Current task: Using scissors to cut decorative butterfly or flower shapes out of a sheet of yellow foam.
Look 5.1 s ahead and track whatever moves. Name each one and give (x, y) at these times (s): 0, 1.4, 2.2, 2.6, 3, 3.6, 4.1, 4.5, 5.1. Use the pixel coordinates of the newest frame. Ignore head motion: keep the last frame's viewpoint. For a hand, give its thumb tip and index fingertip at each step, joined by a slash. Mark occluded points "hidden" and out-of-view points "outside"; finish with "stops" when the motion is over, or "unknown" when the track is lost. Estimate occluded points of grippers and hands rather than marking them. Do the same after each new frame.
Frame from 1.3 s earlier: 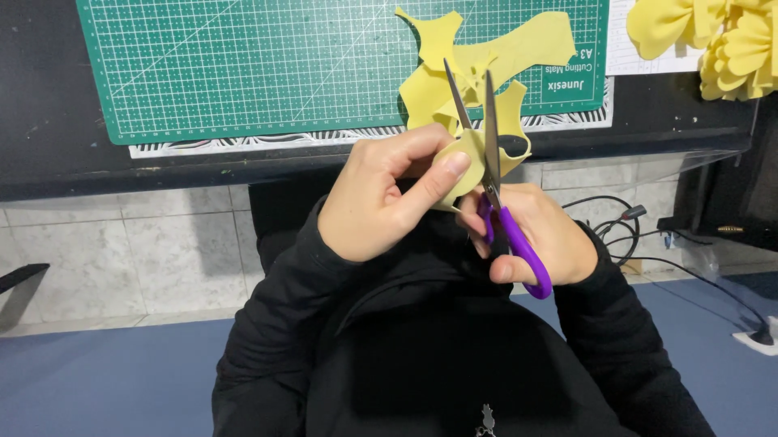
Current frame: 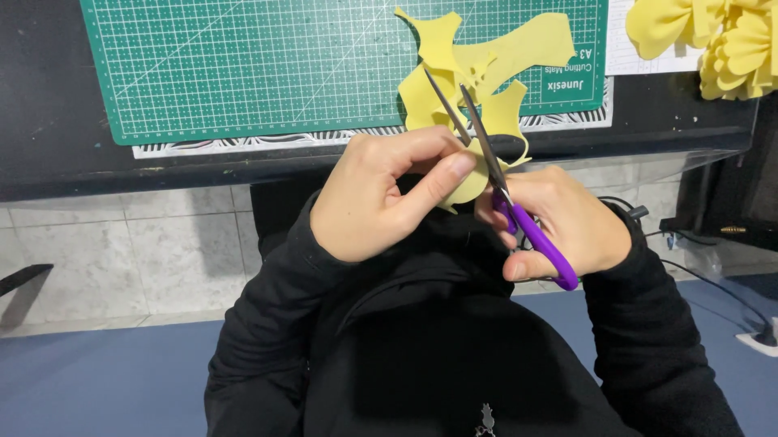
purple-handled scissors: (502, 197) (475, 159) (539, 120) (561, 141) (574, 99) outside (490, 15) (539, 13) (547, 51)
yellow foam sheet: (468, 75) (462, 42) (462, 42) (462, 42) (453, 27) (434, 61) (398, 39) (434, 38) (430, 37)
small yellow foam cutout: (464, 176) (460, 147) outside outside outside outside outside outside hidden
left hand: (464, 166)/(465, 176) (458, 122)/(460, 139) outside outside (449, 95)/(411, 41) (419, 107)/(415, 57) (378, 81)/(402, 35) (390, 66)/(383, 77) (421, 99)/(415, 81)
right hand: (503, 284)/(508, 235) (445, 228)/(465, 205) (476, 178)/(493, 154) (510, 188)/(522, 170) (507, 132)/(518, 125) (484, 36)/(501, 34) (441, 107)/(473, 82) (456, 82)/(490, 72) (456, 99)/(492, 100)

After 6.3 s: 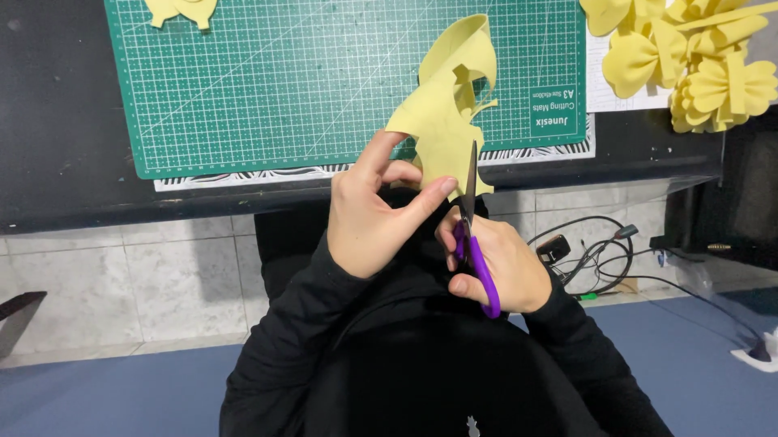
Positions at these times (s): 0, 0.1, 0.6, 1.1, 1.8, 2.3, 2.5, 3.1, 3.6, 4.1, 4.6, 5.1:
yellow foam sheet: (445, 112) (443, 110) (442, 111) (442, 109) (444, 111) (444, 113) (440, 116) (434, 121) stops
left hand: (450, 186)/(420, 124) (450, 187)/(419, 124) (450, 185)/(418, 127) (448, 188)/(417, 125) (449, 192)/(422, 132) (449, 183)/(426, 120) (453, 189)/(423, 124) (454, 194)/(422, 138) (455, 192)/(422, 131) (458, 194)/(428, 129) (453, 195)/(428, 131) (454, 191)/(437, 124)
right hand: (441, 294)/(450, 254) (440, 291)/(451, 254) (441, 290)/(454, 254) (444, 281)/(464, 262) (444, 280)/(463, 263) (443, 279)/(457, 261) (449, 276)/(449, 256) (462, 270)/(443, 257) (453, 267)/(453, 262) (465, 271)/(460, 257) (464, 275)/(472, 269) (469, 277)/(467, 261)

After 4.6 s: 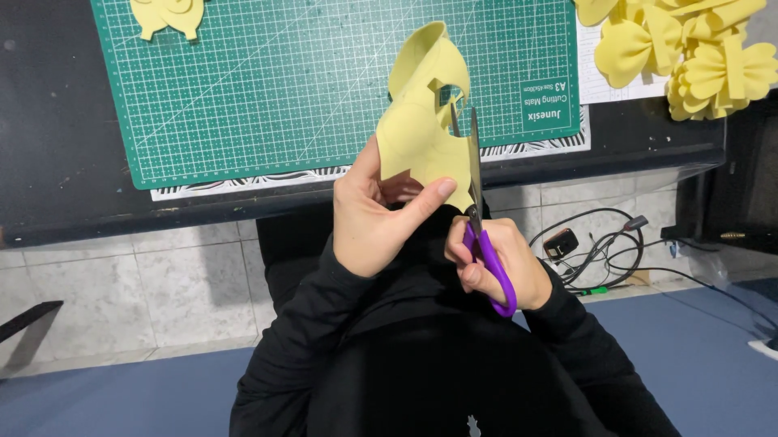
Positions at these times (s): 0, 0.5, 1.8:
left hand: (446, 192)/(418, 129) (446, 188)/(426, 122) (444, 190)/(429, 108)
right hand: (459, 272)/(469, 266) (462, 274)/(464, 258) (475, 287)/(486, 262)

